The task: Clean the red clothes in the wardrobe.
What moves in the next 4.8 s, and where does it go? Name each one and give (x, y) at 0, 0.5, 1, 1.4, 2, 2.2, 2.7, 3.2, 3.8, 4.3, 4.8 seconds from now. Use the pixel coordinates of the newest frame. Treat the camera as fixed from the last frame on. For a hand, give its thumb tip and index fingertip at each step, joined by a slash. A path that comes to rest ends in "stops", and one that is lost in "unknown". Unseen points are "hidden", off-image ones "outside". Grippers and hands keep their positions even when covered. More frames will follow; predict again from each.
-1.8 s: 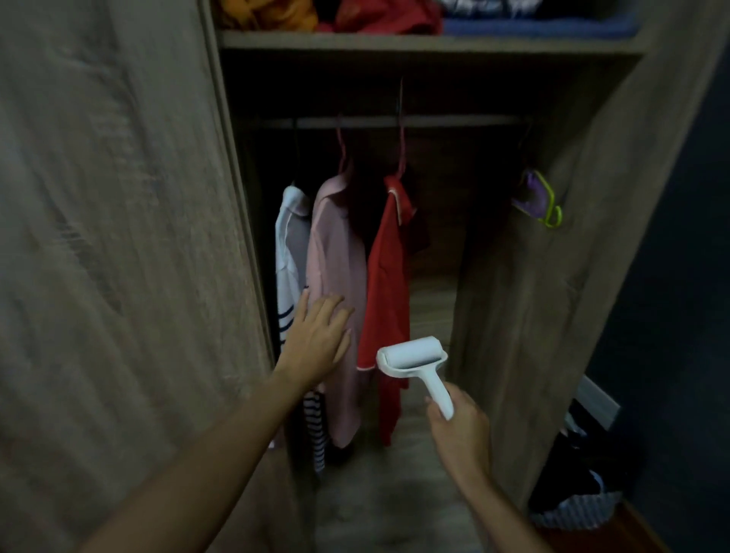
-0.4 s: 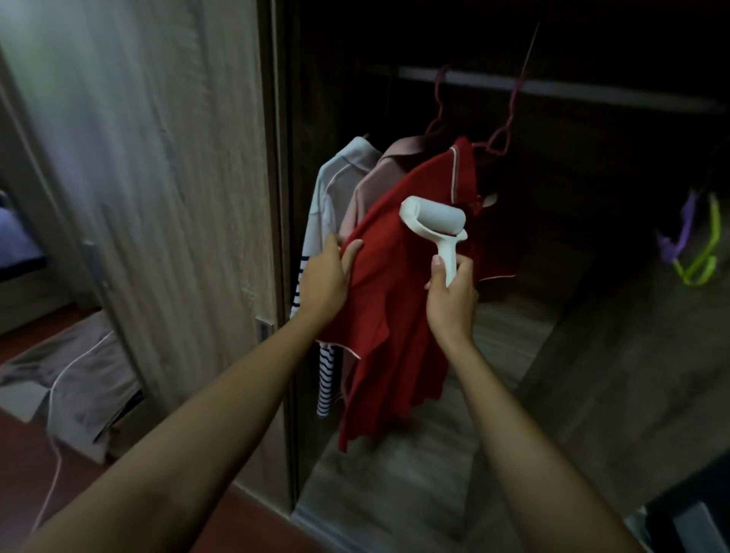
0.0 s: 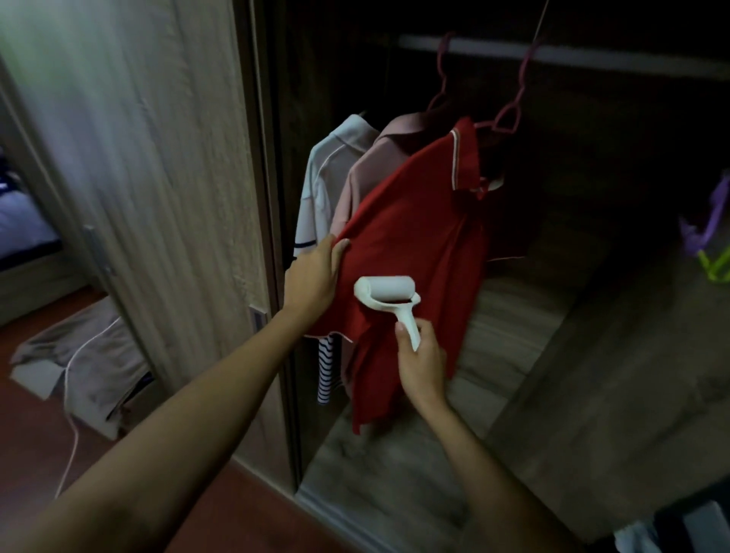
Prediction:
white lint roller: (390, 300) (380, 323) (420, 265) (457, 253) (414, 302) (411, 324) (419, 279) (389, 360) (399, 348) (482, 242) (468, 279)
red polo shirt with white-trimmed collar: (413, 262) (417, 254) (423, 271) (424, 255) (429, 253) (433, 253) (432, 247) (427, 245) (428, 245) (455, 259) (461, 252)
left hand: (344, 239)/(335, 252) (344, 238)/(336, 250) (357, 250)/(340, 255) (351, 250)/(336, 247) (356, 250)/(342, 247) (357, 249)/(342, 246) (350, 249)/(343, 252) (343, 252)/(340, 253) (351, 257)/(342, 252) (425, 202)/(399, 184) (401, 190)/(401, 195)
right hand: (403, 323)/(402, 328) (394, 343)/(394, 346) (427, 292)/(427, 292) (458, 281)/(457, 280) (425, 326)/(425, 322) (420, 347)/(420, 344) (430, 305)/(429, 304) (398, 377)/(401, 366) (407, 369)/(410, 361) (481, 270)/(485, 266) (477, 300)/(477, 293)

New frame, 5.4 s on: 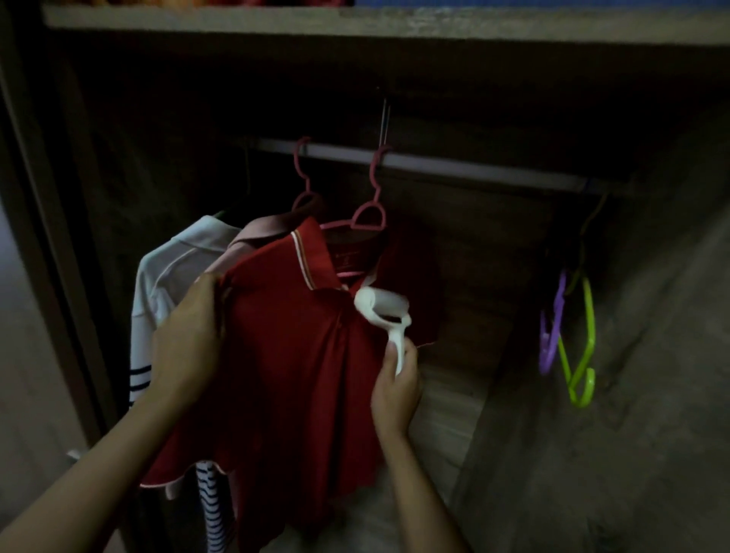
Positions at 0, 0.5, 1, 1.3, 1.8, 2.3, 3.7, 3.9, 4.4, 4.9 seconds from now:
white lint roller: (386, 314) (398, 308) (392, 328) (412, 273) (394, 319) (378, 366) (336, 441) (328, 473) (349, 461) outside
red polo shirt with white-trimmed collar: (308, 371) (304, 378) (305, 376) (314, 367) (301, 374) (311, 361) (339, 359) (343, 359) (336, 372) (297, 402)
left hand: (210, 303)/(212, 296) (214, 303)/(216, 290) (216, 305)/(226, 287) (223, 304)/(229, 283) (252, 333)/(276, 291) (246, 333)/(270, 298) (248, 342)/(278, 299) (248, 348)/(280, 303) (257, 367)/(283, 328) (302, 540)/(314, 475)
right hand: (393, 346)/(390, 338) (402, 345)/(403, 334) (396, 359)/(398, 354) (413, 303)/(415, 301) (398, 349)/(396, 345) (383, 399)/(384, 388) (347, 473)/(352, 456) (345, 496)/(348, 482) (367, 501)/(369, 480) outside

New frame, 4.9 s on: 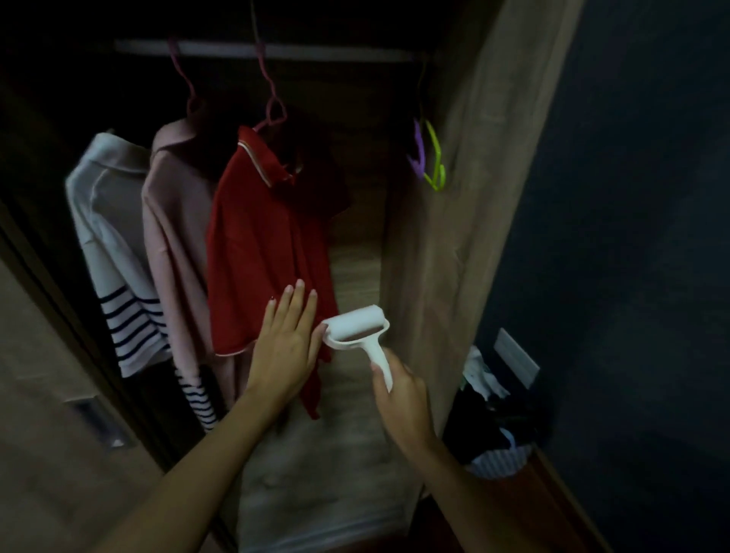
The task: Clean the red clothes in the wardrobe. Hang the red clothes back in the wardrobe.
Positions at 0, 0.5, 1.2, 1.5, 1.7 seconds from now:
white lint roller: (358, 333) (521, 436) outside outside outside
left hand: (322, 324)/(308, 299) (455, 397)/(437, 357) outside outside outside
right hand: (377, 367)/(374, 349) (546, 494)/(550, 463) outside outside outside

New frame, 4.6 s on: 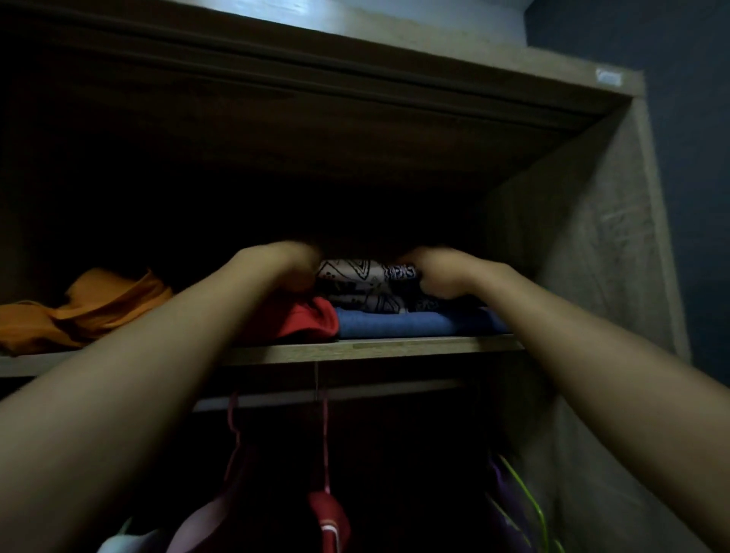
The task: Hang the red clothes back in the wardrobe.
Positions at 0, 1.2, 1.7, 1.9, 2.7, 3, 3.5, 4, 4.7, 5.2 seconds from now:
red collared shirt with yellow logo: (291, 319) (291, 319) (291, 319) (267, 317) (278, 249) (256, 242) (261, 271) (300, 206) outside outside
black-and-white patterned folded garment: (367, 282) (427, 299) (413, 295) (446, 298) stops
left hand: (305, 288)/(305, 278) (412, 291)/(392, 300) (362, 300)/(339, 270) (316, 333)/(302, 296) (277, 276)/(264, 215) (279, 254)/(262, 205) (201, 310)/(209, 292) (224, 301)/(220, 228) (452, 438)/(451, 398) outside
right hand: (417, 282)/(397, 273) (433, 287)/(427, 287) (393, 283)/(398, 263) (311, 317)/(312, 271) (328, 196)/(330, 177) (283, 254)/(293, 212) (315, 258)/(319, 236) (415, 150)/(432, 152) (598, 471)/(578, 473) outside

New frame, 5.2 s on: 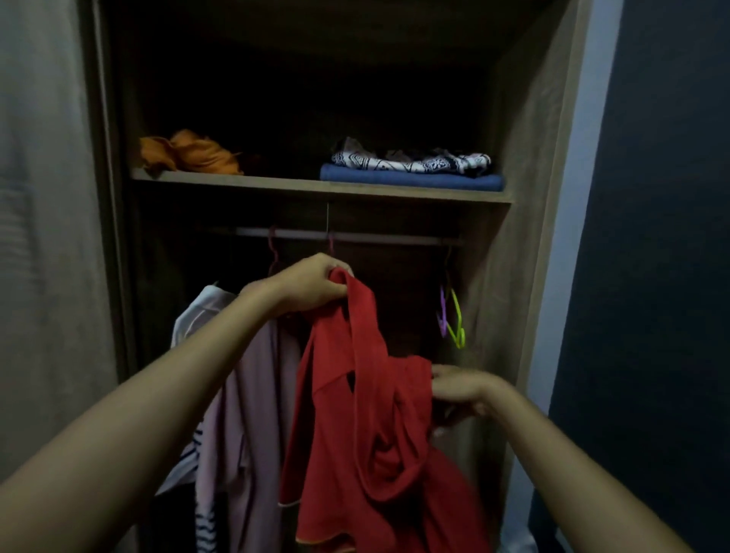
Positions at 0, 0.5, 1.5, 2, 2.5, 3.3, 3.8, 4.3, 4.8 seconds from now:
red collared shirt with yellow logo: (376, 428) (349, 500) (296, 457) (252, 404) (269, 397) outside (330, 532) outside (283, 549)
purple plastic hanger: (443, 314) (443, 314) (443, 314) (433, 313) (424, 313) (413, 459) (386, 480) (329, 454) (345, 405)
left hand: (351, 292)/(349, 298) (357, 337)/(346, 319) (250, 317)/(248, 340) (273, 316)/(276, 343) (275, 334)/(269, 347) (312, 414)/(298, 436) (332, 415)/(321, 438) (278, 425)/(264, 443) (276, 465)/(265, 444)
right hand: (406, 398)/(398, 397) (347, 383)/(333, 370) (371, 394)/(378, 381) (428, 300)/(438, 279) (428, 282)/(428, 274) (435, 439)/(411, 421) (384, 453)/(375, 450) (330, 430)/(327, 440) (285, 424)/(290, 423)

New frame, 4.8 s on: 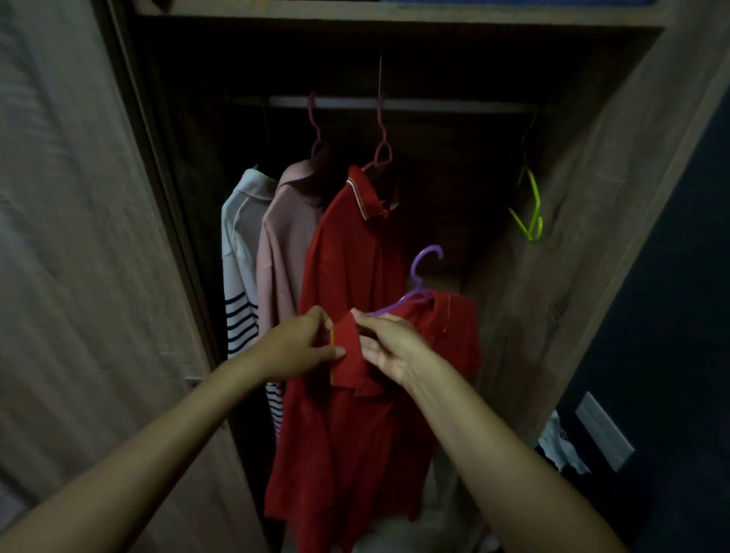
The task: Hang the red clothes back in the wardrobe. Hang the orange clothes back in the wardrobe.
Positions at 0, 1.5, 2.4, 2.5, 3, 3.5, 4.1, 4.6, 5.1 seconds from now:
red collared shirt with yellow logo: (365, 422) (400, 199) (388, 115) (388, 128) (393, 242) stops
purple plastic hanger: (413, 296) (436, 198) (430, 101) (431, 98) (433, 100) hidden hidden hidden hidden
orange garment: outside outside outside outside outside outside outside outside (300, 48)
left hand: (345, 349)/(331, 330) (347, 215)/(349, 177) (345, 265)/(363, 211) (345, 260)/(363, 206) (342, 261)/(362, 204) (331, 90)/(308, 30) outside (225, 12)/outside (293, 117)/(300, 112)
right hand: (349, 313)/(354, 312) (447, 226)/(443, 206) (433, 143)/(430, 141) (437, 153)/(431, 154) (442, 205)/(446, 157) (357, 126)/(355, 77) outside outside (370, 166)/(355, 113)

